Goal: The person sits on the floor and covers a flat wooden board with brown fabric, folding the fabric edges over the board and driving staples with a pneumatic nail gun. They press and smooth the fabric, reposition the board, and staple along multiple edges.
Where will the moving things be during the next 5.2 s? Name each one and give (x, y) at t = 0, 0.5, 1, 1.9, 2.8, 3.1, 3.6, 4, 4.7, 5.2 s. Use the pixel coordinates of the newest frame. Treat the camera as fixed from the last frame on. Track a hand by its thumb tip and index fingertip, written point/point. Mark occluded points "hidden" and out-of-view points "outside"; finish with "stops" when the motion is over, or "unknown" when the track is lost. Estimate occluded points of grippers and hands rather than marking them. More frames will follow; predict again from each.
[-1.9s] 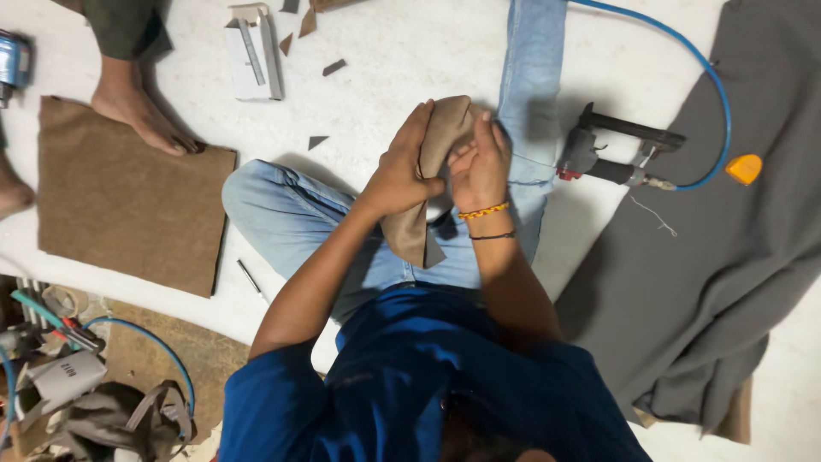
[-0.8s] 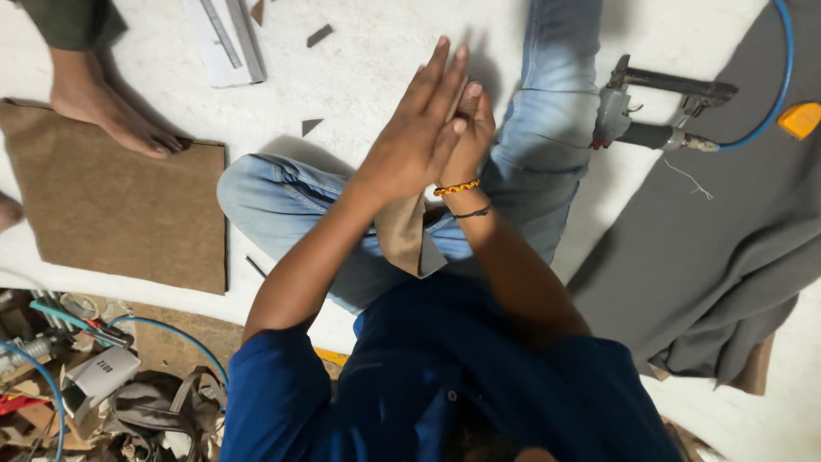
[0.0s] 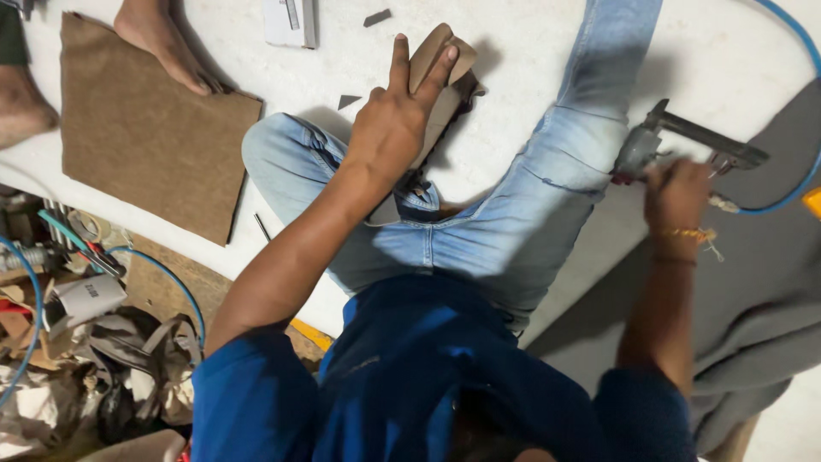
wooden board covered in brown fabric: (434, 115) (433, 103) (420, 104) (415, 111) (374, 67) (365, 64) (398, 77) (402, 94) (375, 82) (362, 73)
grey and red pneumatic staple gun: (680, 149) (700, 118) (545, 72) (481, 69) outside (508, 1) (512, 11) stops
left hand: (405, 108)/(450, 48) (418, 94)/(458, 38) (397, 91)/(442, 34) (394, 90)/(419, 46) (364, 42)/outside (362, 94)/outside (407, 116)/(375, 18) (379, 29)/(398, 4) (369, 45)/outside (348, 40)/outside
right hand: (644, 163)/(668, 169) (687, 148)/(712, 137) (528, 109)/(558, 81) (491, 102)/(502, 92) (553, 32)/outside (502, 29)/(497, 22) (421, 44)/(411, 50) (445, 43)/(422, 42) (379, 31)/(374, 41) (489, 65)/(491, 35)

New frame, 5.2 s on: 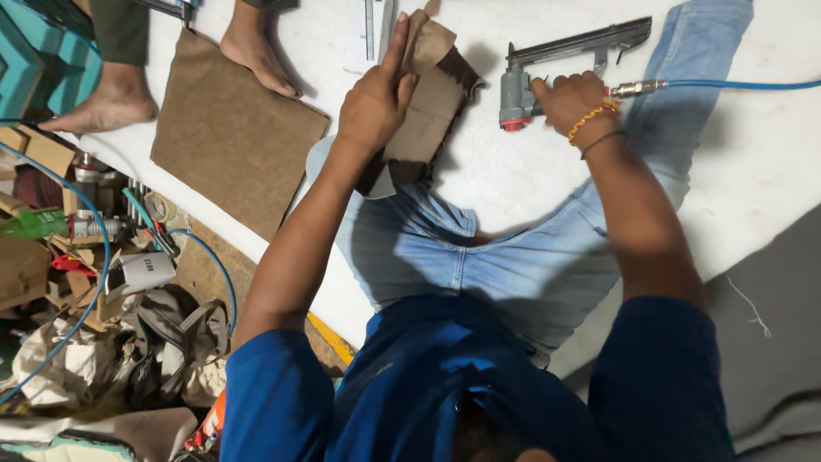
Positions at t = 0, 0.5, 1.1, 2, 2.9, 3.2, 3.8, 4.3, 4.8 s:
wooden board covered in brown fabric: (421, 109) (411, 108) (410, 102) (496, 131) (502, 135) (513, 170) (489, 210) (488, 220) (487, 219)
grey and red pneumatic staple gun: (564, 72) (474, 79) (474, 88) (557, 104) stops
left hand: (414, 79)/(401, 14) (410, 83)/(393, 15) (407, 100)/(372, 25) (484, 210)/(473, 146) (504, 166)/(511, 100) (535, 187)/(531, 123) (567, 189)/(555, 173) (546, 183)/(532, 187) (563, 225)/(544, 229)
right hand: (538, 116)/(544, 89) (478, 121)/(482, 94) (481, 119)/(494, 90) (537, 196)/(537, 184) (560, 156)/(567, 145) (582, 149)/(572, 141) (579, 192)/(549, 175) (574, 212)/(541, 208) (581, 243)/(575, 232)

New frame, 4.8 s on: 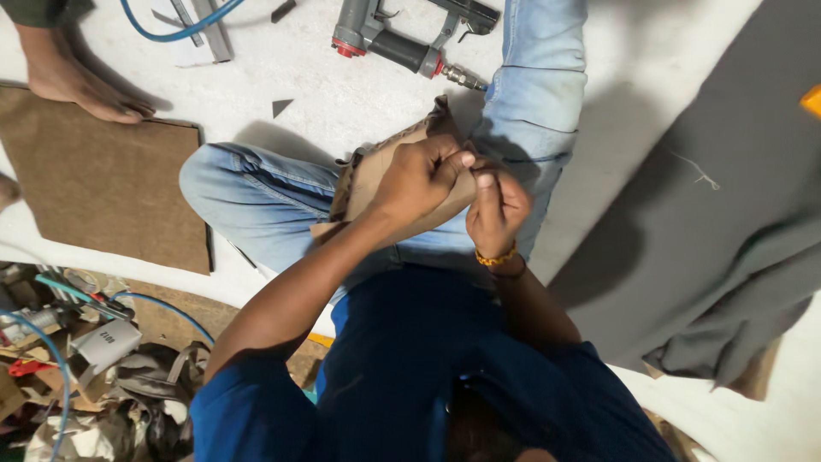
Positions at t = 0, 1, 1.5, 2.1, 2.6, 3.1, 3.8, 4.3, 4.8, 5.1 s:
wooden board covered in brown fabric: (391, 177) (396, 181) (391, 162) (397, 166) (406, 167) (411, 168) (403, 154) (390, 154) (394, 158) (399, 146)
grey and red pneumatic staple gun: (408, 28) (408, 28) (386, 29) (472, 128) (558, 227) (536, 235) (710, 154) (621, 171) (608, 178) (608, 181)
left hand: (469, 156)/(455, 165) (485, 172)/(468, 170) (493, 211)/(481, 199) (495, 212)/(482, 208) (513, 205)/(501, 199) (517, 200)/(506, 196) (504, 154)/(490, 158) (478, 201)/(475, 189) (474, 199)/(451, 199) (428, 108)/(422, 128)
right hand: (494, 168)/(485, 158) (482, 204)/(490, 179) (420, 82)/(432, 50) (530, 133)/(555, 87) (611, 293)/(611, 254) (567, 283)/(576, 255) (711, 211)/(753, 173) (585, 197)/(599, 191) (568, 208)/(586, 190) (491, 191)/(507, 159)

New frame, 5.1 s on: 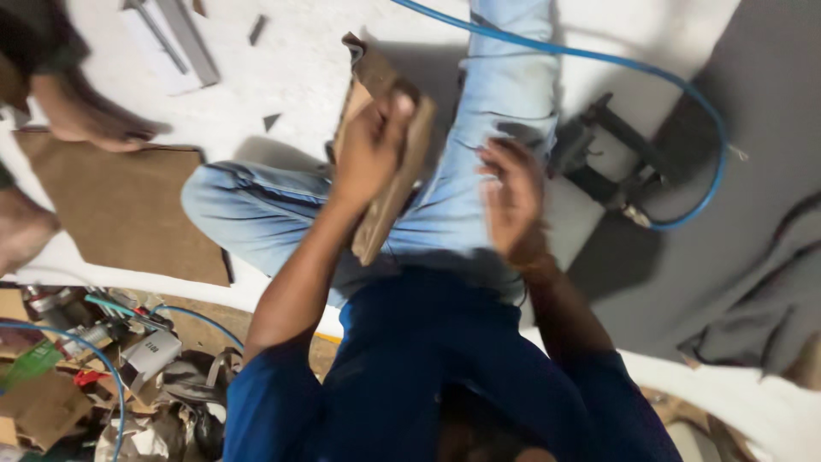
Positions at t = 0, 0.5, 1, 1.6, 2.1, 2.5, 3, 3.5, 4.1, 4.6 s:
wooden board covered in brown fabric: (382, 148) (345, 121) (355, 125) (396, 118) (405, 120) (415, 121) (417, 120) (419, 121) (415, 122) (410, 119)
grey and red pneumatic staple gun: (605, 160) (605, 160) (605, 160) (605, 160) (605, 160) (622, 153) (662, 134) (526, 79) (539, 100) (625, 180)
left hand: (404, 106)/(405, 127) (294, 34)/(333, 45) (323, 48)/(363, 60) (358, 40)/(389, 62) (436, 50)/(448, 64) (492, 66)/(476, 92) (498, 50)/(494, 60) (504, 53)/(498, 67) (505, 52)/(500, 63) (491, 111)/(471, 112)
right hand: (481, 184)/(493, 149) (360, 145)/(370, 80) (343, 146)/(365, 48) (429, 42)/(399, 40) (448, 41)/outside (637, 157)/(647, 155) (651, 165)/(672, 132) (574, 125)/(581, 85) (592, 148)/(601, 100) (594, 200)/(612, 180)

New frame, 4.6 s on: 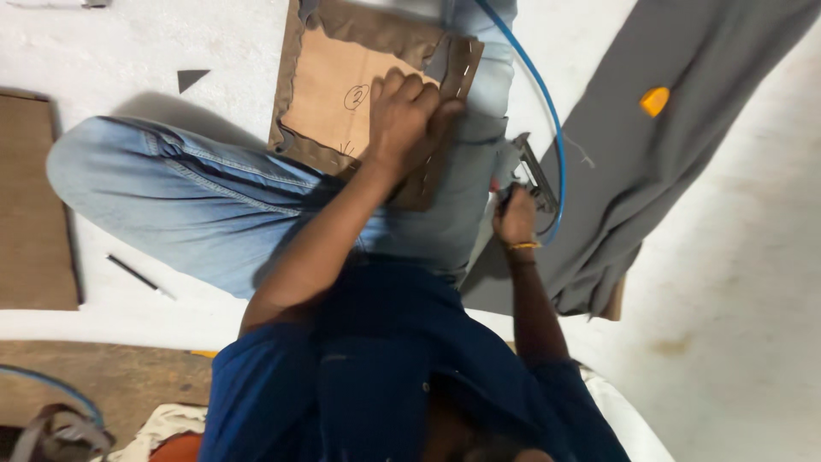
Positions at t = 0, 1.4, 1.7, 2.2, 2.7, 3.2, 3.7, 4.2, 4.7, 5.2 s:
wooden board covered in brown fabric: (372, 100) (411, 94) (402, 95) (391, 102) (385, 104) (386, 101) (369, 53) (311, 62) (253, 36) (187, 12)
grey and red pneumatic staple gun: (523, 180) (508, 172) (515, 176) (576, 120) (527, 121) (582, 154) (502, 168) (511, 175) stops
left hand: (457, 105)/(435, 103) (460, 93)/(439, 107) (468, 90)/(448, 99) (486, 81)/(473, 83) (493, 81)/(480, 83) (468, 99)/(457, 75) (384, 164)/(366, 116) (293, 167)/(270, 128) (217, 140)/(159, 85) (162, 48)/(137, 27)
right hand: (497, 196)/(512, 179) (516, 166)/(525, 151) (477, 198)/(501, 175) (586, 166)/(598, 140) (554, 165)/(554, 122) (574, 192)/(593, 165) (491, 173)/(497, 163) (279, 114)/(286, 87) outside outside

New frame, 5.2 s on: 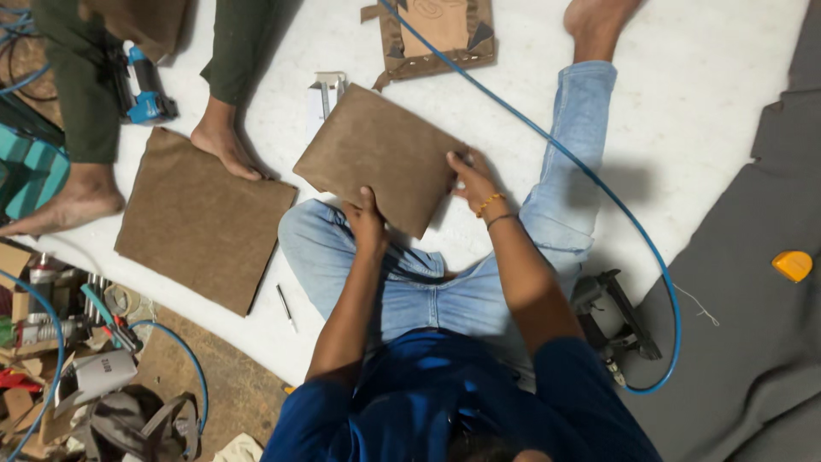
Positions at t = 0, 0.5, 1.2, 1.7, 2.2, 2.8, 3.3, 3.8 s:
wooden board covered in brown fabric: (381, 159) (481, 38) outside outside outside hidden hidden hidden
brown fabric piece with grey backing: (203, 221) (203, 221) (203, 221) (204, 233) (113, 214) (383, 182) (422, 163) (442, 167)
left hand: (363, 177)/(355, 169) (398, 183)/(403, 177) (276, 248)/(274, 245) (277, 207)/(276, 207) (79, 234)/(82, 238) (335, 139)/(340, 135) (394, 108)/(381, 86) (406, 189)/(381, 163)
right hand: (443, 150)/(449, 137) (532, 74)/(525, 64) (476, 210)/(480, 200) (469, 224)/(474, 212) (449, 211)/(452, 201) (429, 253)/(443, 189) (453, 164)/(472, 154) (498, 166)/(520, 142)

